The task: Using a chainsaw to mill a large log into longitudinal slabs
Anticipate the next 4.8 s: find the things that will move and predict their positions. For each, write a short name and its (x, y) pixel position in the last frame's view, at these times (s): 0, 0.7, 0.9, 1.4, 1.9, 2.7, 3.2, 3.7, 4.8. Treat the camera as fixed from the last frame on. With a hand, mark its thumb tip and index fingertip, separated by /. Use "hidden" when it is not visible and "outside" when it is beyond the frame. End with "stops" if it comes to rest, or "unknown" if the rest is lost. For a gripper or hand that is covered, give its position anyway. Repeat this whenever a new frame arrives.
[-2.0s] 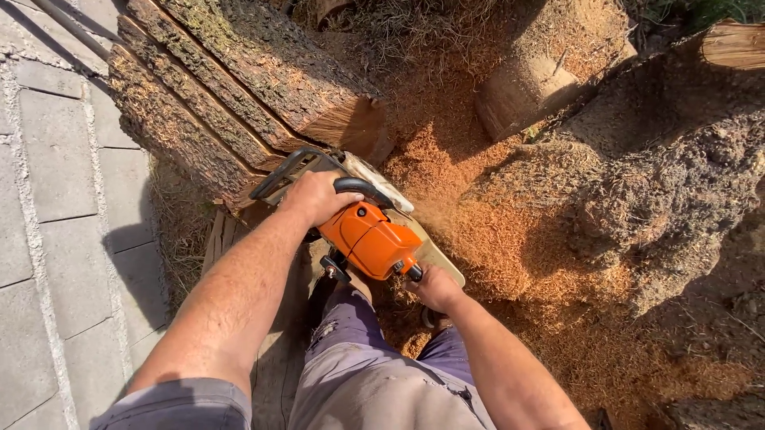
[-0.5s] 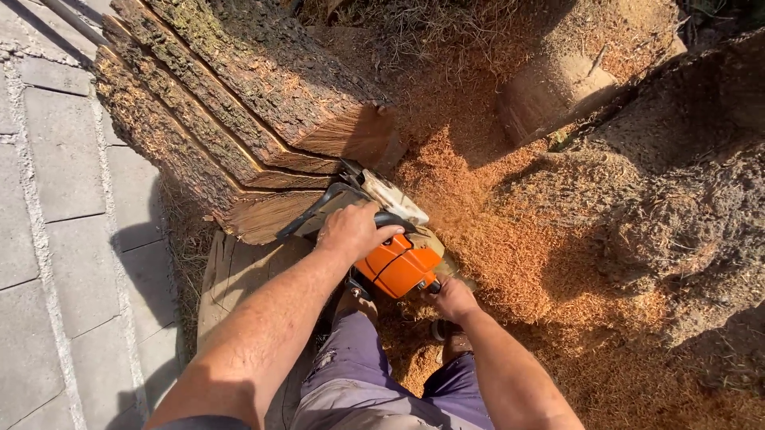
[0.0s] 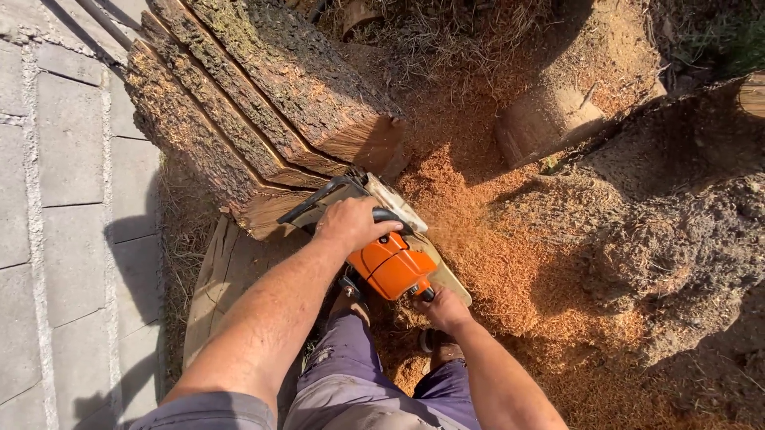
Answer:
left hand: (399, 228)/(377, 216) (399, 223)/(375, 203) (399, 225)/(374, 205) (397, 223)/(371, 205) (395, 223)/(371, 205) (393, 223)/(371, 203) (392, 221)/(371, 202) (391, 220)/(370, 199) (403, 224)/(380, 209)
right hand: (413, 301)/(420, 290) (410, 302)/(420, 296) (411, 304)/(424, 301) (416, 299)/(427, 296) (426, 314)/(416, 304) (413, 305)/(426, 304) (409, 304)/(426, 303) (412, 304)/(426, 300) (421, 293)/(430, 285)

